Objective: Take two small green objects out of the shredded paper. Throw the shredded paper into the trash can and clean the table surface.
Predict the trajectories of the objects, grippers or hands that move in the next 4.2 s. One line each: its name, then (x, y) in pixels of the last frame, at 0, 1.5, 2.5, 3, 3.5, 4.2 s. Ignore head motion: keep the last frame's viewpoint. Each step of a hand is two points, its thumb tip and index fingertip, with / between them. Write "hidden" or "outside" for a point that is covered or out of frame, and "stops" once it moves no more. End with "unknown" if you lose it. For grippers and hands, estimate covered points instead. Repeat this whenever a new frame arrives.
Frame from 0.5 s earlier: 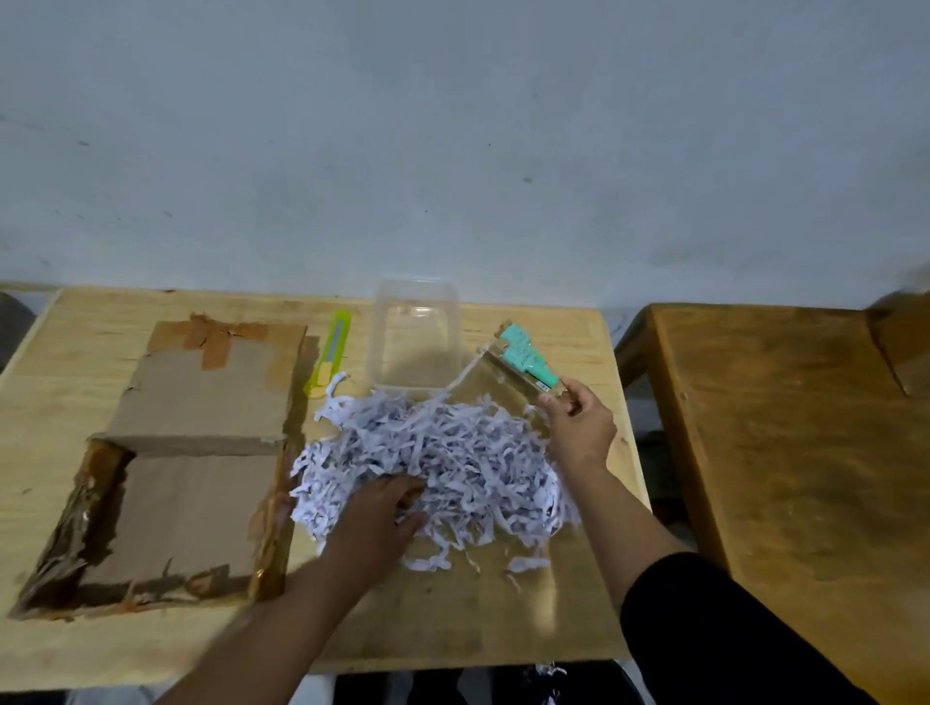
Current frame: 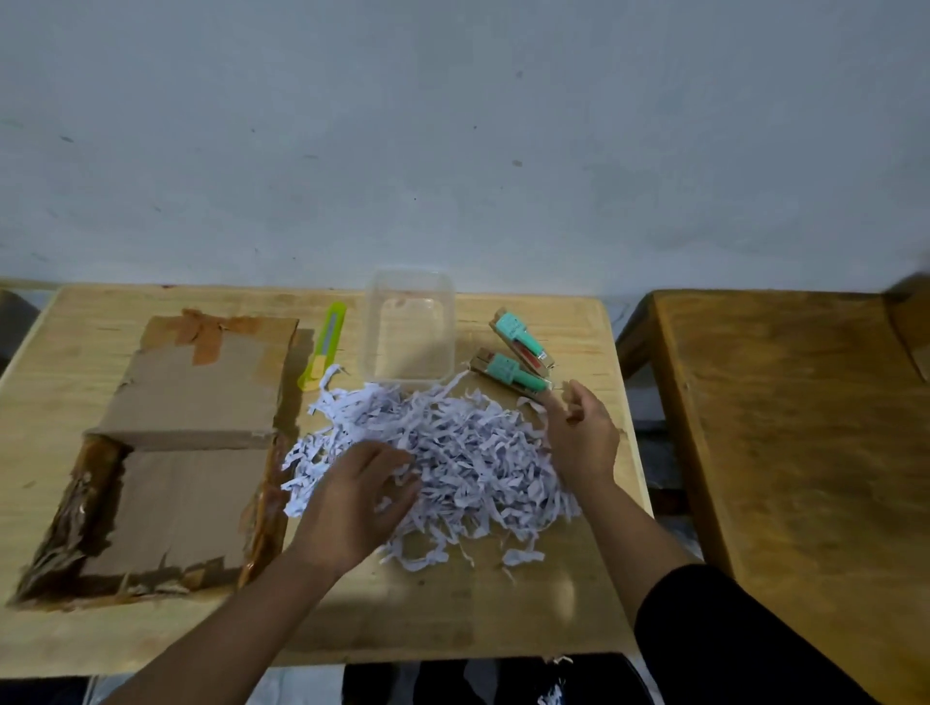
pile of white shredded paper: (439, 462) (483, 441) outside (553, 690) stops
left hand: (421, 479)/(409, 462) (366, 522)/(423, 469) outside outside outside/(701, 702) (297, 615)/(310, 566)
right hand: (551, 392)/(573, 378) (423, 561)/(439, 465) outside outside outside (374, 624)/(407, 549)

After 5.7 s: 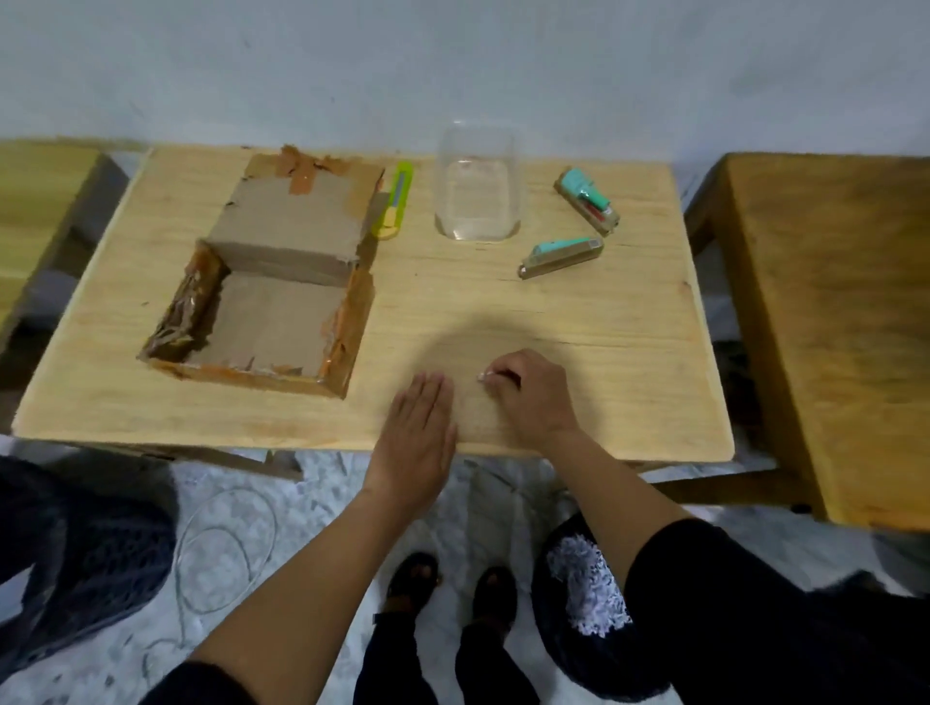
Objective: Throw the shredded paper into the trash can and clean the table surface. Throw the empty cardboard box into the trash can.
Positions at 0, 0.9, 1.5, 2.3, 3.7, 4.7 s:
open shallow cardboard box: (273, 283) (273, 283) (273, 283) (295, 286) (780, 555) (683, 698)
left hand: (454, 413)/(442, 393) (591, 455)/(589, 412) (594, 415)/(584, 390) (170, 319)/(151, 279) (605, 560)/(629, 456) (731, 611)/(719, 592)
right hand: (487, 379)/(487, 377) (695, 593)/(710, 574) (729, 462)/(754, 430) (293, 341)/(348, 296) outside (834, 702)/(873, 681)

